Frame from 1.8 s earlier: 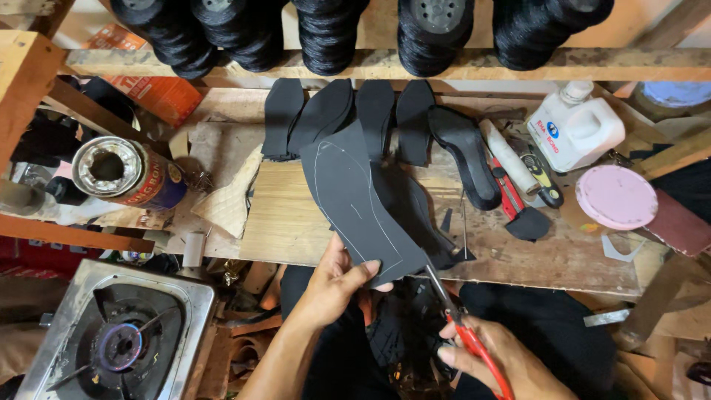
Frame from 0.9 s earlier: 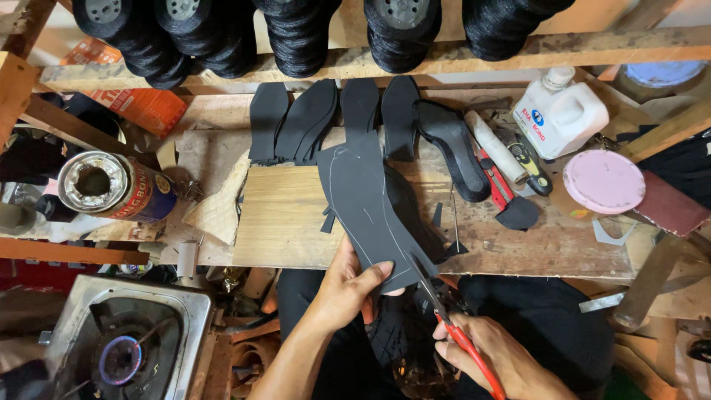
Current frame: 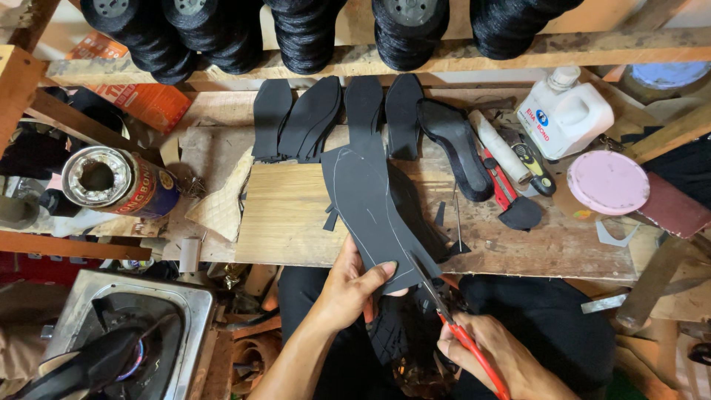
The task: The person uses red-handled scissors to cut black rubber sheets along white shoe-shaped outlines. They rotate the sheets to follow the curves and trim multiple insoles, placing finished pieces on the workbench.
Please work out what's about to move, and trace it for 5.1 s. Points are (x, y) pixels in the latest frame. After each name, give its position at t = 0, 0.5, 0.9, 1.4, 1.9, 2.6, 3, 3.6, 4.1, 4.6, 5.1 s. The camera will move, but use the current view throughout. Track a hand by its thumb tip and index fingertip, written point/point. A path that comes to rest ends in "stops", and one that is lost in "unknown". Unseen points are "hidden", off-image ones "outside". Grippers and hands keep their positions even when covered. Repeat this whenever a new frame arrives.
red-handled scissors: (450, 322) (451, 325) (449, 323) (446, 320) (446, 320) (449, 321) (458, 326) (454, 332) (461, 344) (458, 348) (473, 363)
black rubber sheet with white insole outline: (369, 217) (369, 220) (368, 216) (372, 224) (372, 229) (384, 242) (390, 252) (389, 258) (390, 261) (392, 262) (398, 270)
left hand: (388, 265)/(374, 221) (391, 270)/(376, 226) (390, 267)/(376, 221) (395, 274)/(384, 235) (386, 267)/(369, 218) (401, 278)/(390, 243) (397, 274)/(390, 244) (396, 283)/(390, 257) (400, 287)/(390, 252) (402, 286)/(393, 253) (401, 280)/(393, 254)
right hand: (445, 344)/(449, 343) (449, 349)/(463, 356) (440, 343)/(447, 347) (438, 341)/(450, 347) (440, 343)/(450, 348) (439, 342)/(450, 354) (441, 342)/(455, 349) (435, 348)/(443, 351) (432, 344)/(433, 341) (428, 341)/(431, 341) (436, 332)/(433, 340)

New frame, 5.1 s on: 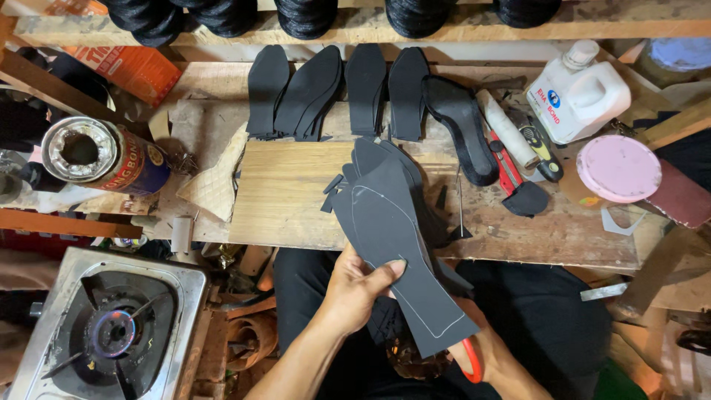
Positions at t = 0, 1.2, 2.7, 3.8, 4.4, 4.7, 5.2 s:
red-handled scissors: (468, 347) (456, 327) (449, 289) (455, 306) (449, 299) (445, 292) (445, 291)
black rubber sheet with white insole outline: (397, 254) (401, 232) (404, 268) (399, 296) (396, 305) (395, 310) (393, 313)
left hand: (400, 265)/(392, 238) (392, 217)/(383, 185) (402, 234)/(395, 198) (403, 267)/(403, 221) (400, 278)/(407, 232) (400, 283)/(408, 236) (400, 288)/(410, 244)
right hand: (432, 316)/(428, 324) (423, 268)/(420, 285) (439, 306)/(431, 302) (438, 320)/(450, 334) (433, 316)/(445, 326) (429, 307)/(425, 304) (432, 308)/(419, 299)

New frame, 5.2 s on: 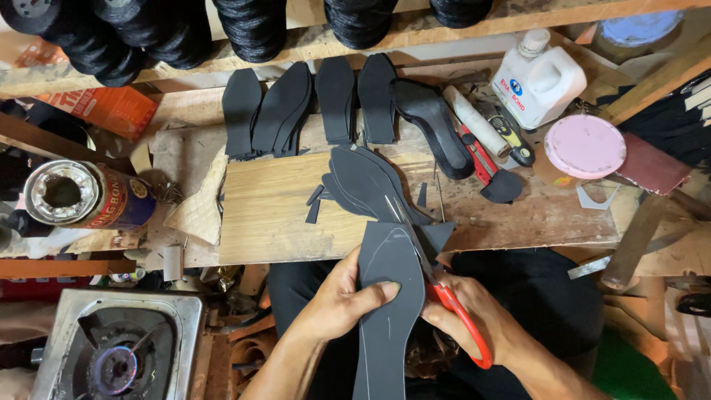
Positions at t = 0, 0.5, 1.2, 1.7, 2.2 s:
red-handled scissors: (435, 286) (439, 289) (455, 304) (473, 299) (434, 287)
black rubber sheet with white insole outline: (388, 314) (383, 317) (359, 324) (337, 288) (328, 235)
left hand: (391, 289)/(397, 244) (389, 296)/(399, 249) (375, 312)/(398, 267) (342, 254)/(385, 263) (388, 244)/(385, 235)
right hand: (424, 305)/(411, 297) (430, 310)/(434, 313) (448, 331)/(457, 327) (460, 328)/(469, 335) (418, 306)/(420, 310)

